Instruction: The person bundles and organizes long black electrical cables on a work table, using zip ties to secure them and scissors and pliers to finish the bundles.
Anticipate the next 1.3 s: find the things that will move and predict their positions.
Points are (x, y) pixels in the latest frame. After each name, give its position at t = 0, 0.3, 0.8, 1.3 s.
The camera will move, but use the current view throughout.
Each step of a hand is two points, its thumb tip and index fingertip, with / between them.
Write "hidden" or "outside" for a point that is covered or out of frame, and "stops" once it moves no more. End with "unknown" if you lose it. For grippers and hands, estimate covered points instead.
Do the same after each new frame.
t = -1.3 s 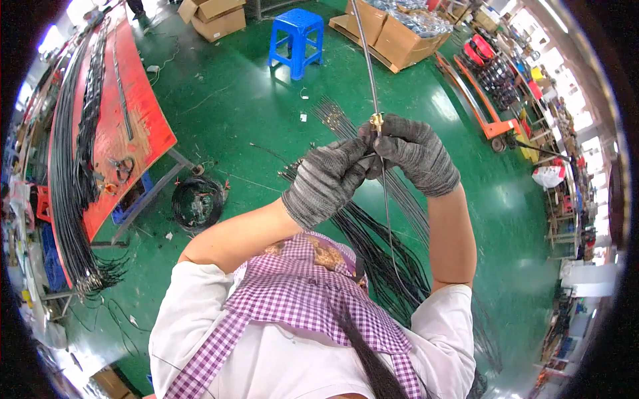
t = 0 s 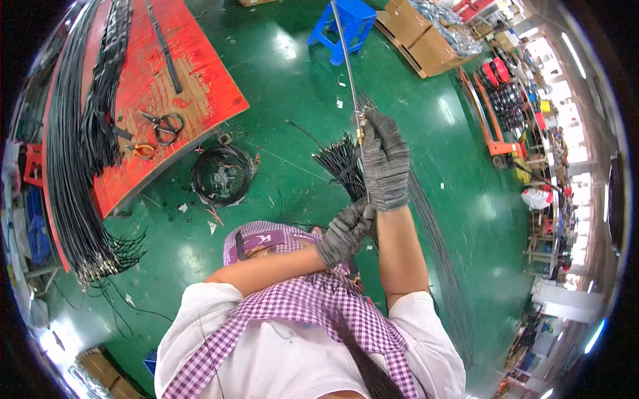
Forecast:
long gray cable with brass fitting: (359, 130) (413, 138) (445, 151) (460, 112)
short black strap: hidden (402, 175) (418, 193) (426, 182)
left hand: (368, 213)/(372, 215) (384, 213)/(381, 226) (410, 216)/(409, 226) (347, 201)/(347, 201)
right hand: (369, 131)/(364, 124) (417, 153)/(413, 132) (441, 177)/(437, 160) (459, 125)/(440, 120)

